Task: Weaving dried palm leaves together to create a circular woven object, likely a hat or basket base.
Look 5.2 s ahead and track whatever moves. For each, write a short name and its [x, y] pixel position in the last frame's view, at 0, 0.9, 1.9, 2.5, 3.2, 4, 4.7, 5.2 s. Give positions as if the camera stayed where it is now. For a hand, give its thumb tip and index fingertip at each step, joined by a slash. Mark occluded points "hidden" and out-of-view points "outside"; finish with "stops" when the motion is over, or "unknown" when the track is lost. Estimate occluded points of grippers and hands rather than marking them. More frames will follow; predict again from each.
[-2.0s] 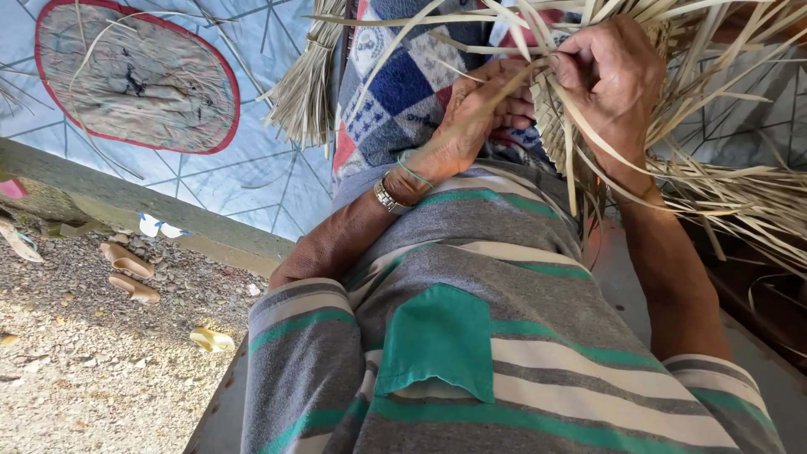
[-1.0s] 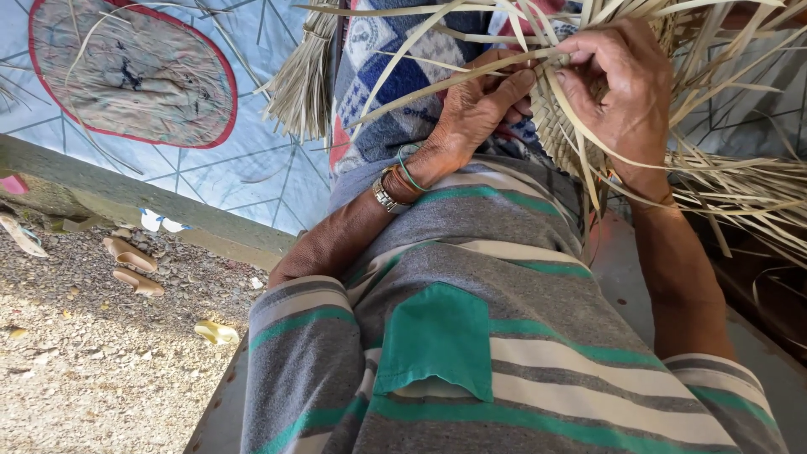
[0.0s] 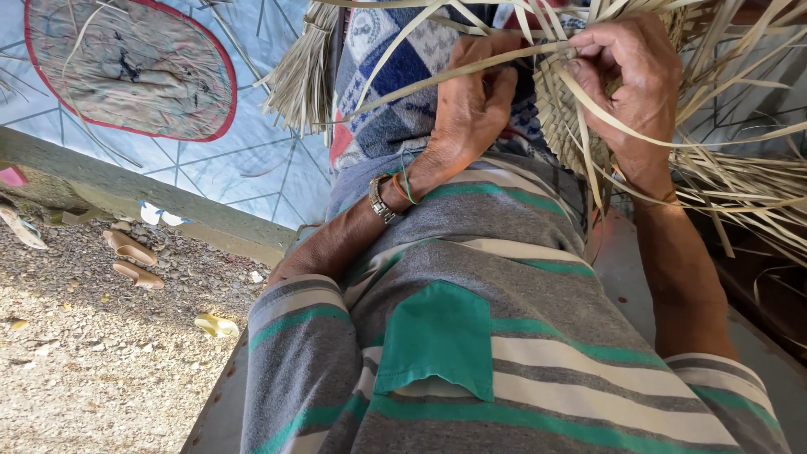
partly woven palm leaf piece: [583, 83] [585, 81] [589, 84] [589, 80] [590, 79] [589, 82] [610, 72] [602, 83]
left hand: [509, 74]/[521, 44] [552, 62]/[550, 39] [522, 89]/[526, 74] [542, 83]/[543, 68] [545, 81]/[542, 73] [545, 77]/[540, 76] [552, 79]/[549, 74] [552, 75]/[545, 79]
right hand: [573, 59]/[579, 39] [562, 31]/[578, 33] [575, 51]/[579, 42] [563, 96]/[571, 82] [552, 83]/[568, 81] [570, 95]/[576, 91] [579, 95]/[585, 93] [640, 82]/outside

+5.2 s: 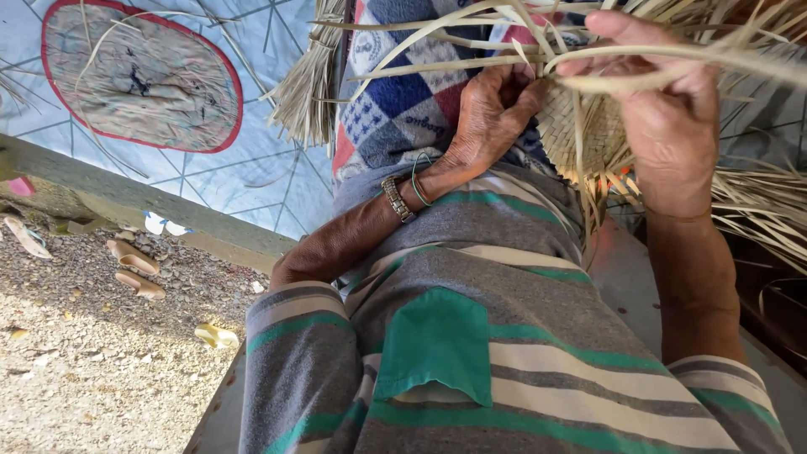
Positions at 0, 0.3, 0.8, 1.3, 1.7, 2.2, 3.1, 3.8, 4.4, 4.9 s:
left hand: [543, 90]/[537, 95] [543, 91]/[539, 86] [542, 95]/[543, 86] [535, 101]/[535, 83] [547, 80]/[548, 64] [547, 78]/[540, 76] [556, 79]/[549, 79] [549, 82]/[559, 79] [547, 86]/[551, 81] [561, 90]/[557, 86]
right hand: [625, 98]/[612, 16] [555, 116]/[553, 107] [555, 74]/[564, 53] [549, 91]/[549, 70] [551, 93]/[559, 82] [569, 86]/[573, 80] [576, 88]/[587, 84] [574, 86]/[586, 86] [577, 81]/[586, 76] [587, 54]/[599, 64]

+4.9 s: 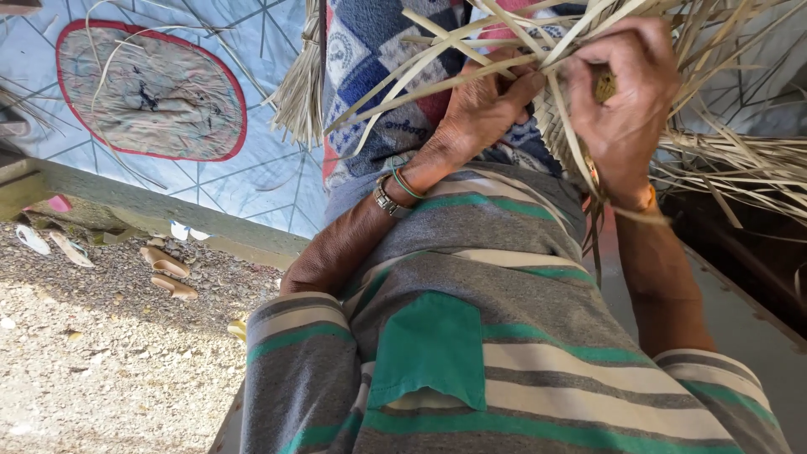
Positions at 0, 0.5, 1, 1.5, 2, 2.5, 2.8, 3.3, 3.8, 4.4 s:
partly woven palm leaf piece: [585, 86] [584, 83] [576, 82] [585, 81] [590, 77] [591, 71] [591, 73] [584, 75] [584, 73] [584, 82]
left hand: [544, 85]/[540, 81] [537, 74]/[539, 81] [535, 77]/[536, 70] [521, 84]/[530, 65] [531, 79]/[538, 61] [530, 62]/[538, 52] [522, 78]/[533, 61] [534, 71]/[532, 70] [528, 71]/[529, 68] [542, 74]/[537, 72]
right hand: [568, 47]/[580, 57] [549, 76]/[554, 59] [536, 74]/[541, 75] [545, 87]/[535, 81] [535, 87]/[530, 83] [541, 89]/[536, 85] [536, 86]/[536, 87] [548, 88]/[546, 88] [554, 74]/[544, 71] [556, 40]/[559, 9]

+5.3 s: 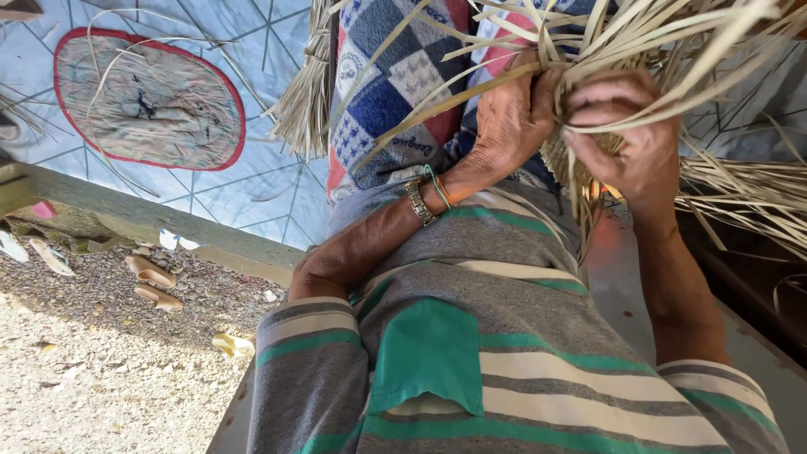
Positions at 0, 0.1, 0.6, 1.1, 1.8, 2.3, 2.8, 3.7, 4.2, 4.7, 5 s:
left hand: [551, 72]/[552, 69] [553, 76]/[551, 72] [558, 79]/[556, 62] stops
right hand: [563, 122]/[568, 124] [566, 140]/[571, 129] [560, 115]/[574, 113] [584, 89]/[595, 75] [584, 79]/[583, 64] [572, 94]/[582, 87] [563, 103]/[580, 96] [571, 100]/[577, 95] [581, 103]/[586, 98] [597, 75]/[595, 44] [603, 50]/[601, 47]

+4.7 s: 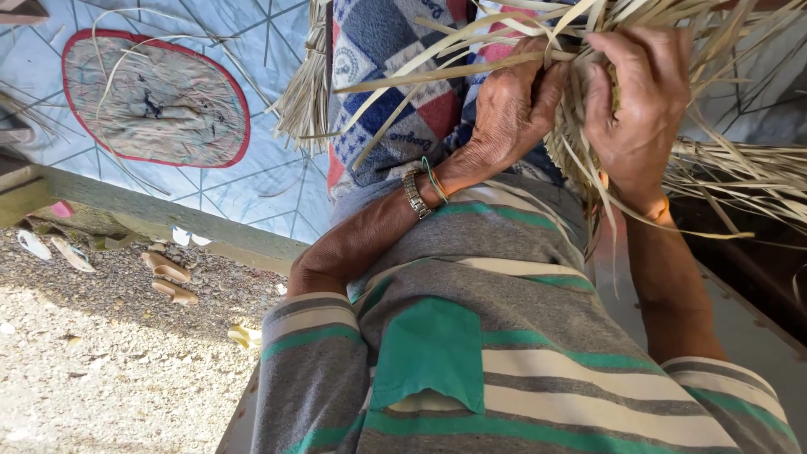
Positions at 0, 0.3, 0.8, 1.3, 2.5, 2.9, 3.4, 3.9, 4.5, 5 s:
left hand: [558, 75]/[557, 65] [556, 69]/[551, 44] [556, 66]/[545, 79] [556, 69]/[551, 68] [577, 58]/[554, 83] [544, 75]/[541, 59] [536, 84]/[533, 89] [544, 87]/[535, 99] [542, 85]/[539, 90] [543, 85]/[543, 88]
right hand: [592, 64]/[588, 32] [597, 38]/[596, 34] [589, 55]/[601, 58] [576, 96]/[587, 97] [563, 71]/[584, 54] [578, 72]/[583, 53] [583, 76]/[590, 62] [583, 71]/[585, 60] [577, 82]/[581, 68] [577, 85]/[581, 68]

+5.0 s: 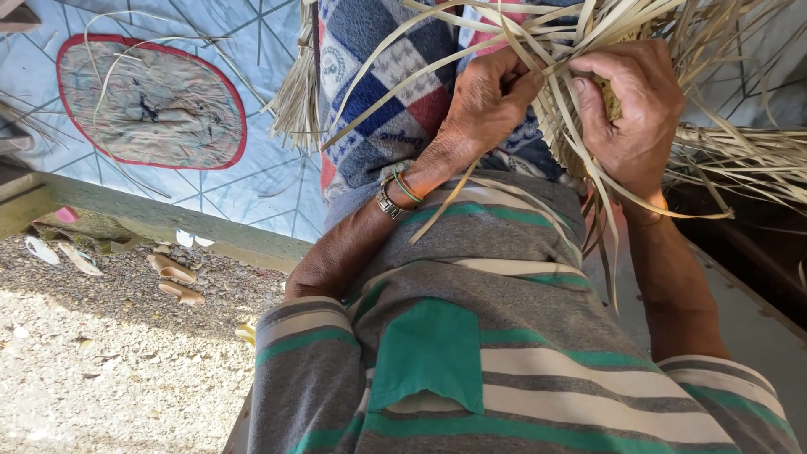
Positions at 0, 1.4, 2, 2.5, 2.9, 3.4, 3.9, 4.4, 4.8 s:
left hand: [538, 81]/[538, 84] [536, 85]/[535, 92] [550, 83]/[549, 69] [554, 79]/[559, 55] [558, 76]/[557, 66] [553, 73]/[552, 63] [547, 80]/[547, 77] [556, 86]/[560, 61] [536, 78]/[541, 78]
right hand: [572, 80]/[575, 63] [574, 91]/[579, 69] [597, 61]/[593, 44] [578, 67]/[594, 79] [576, 85]/[594, 93] [571, 113]/[582, 105] [578, 67]/[572, 59] [576, 67]/[566, 65] [607, 96]/[612, 101]

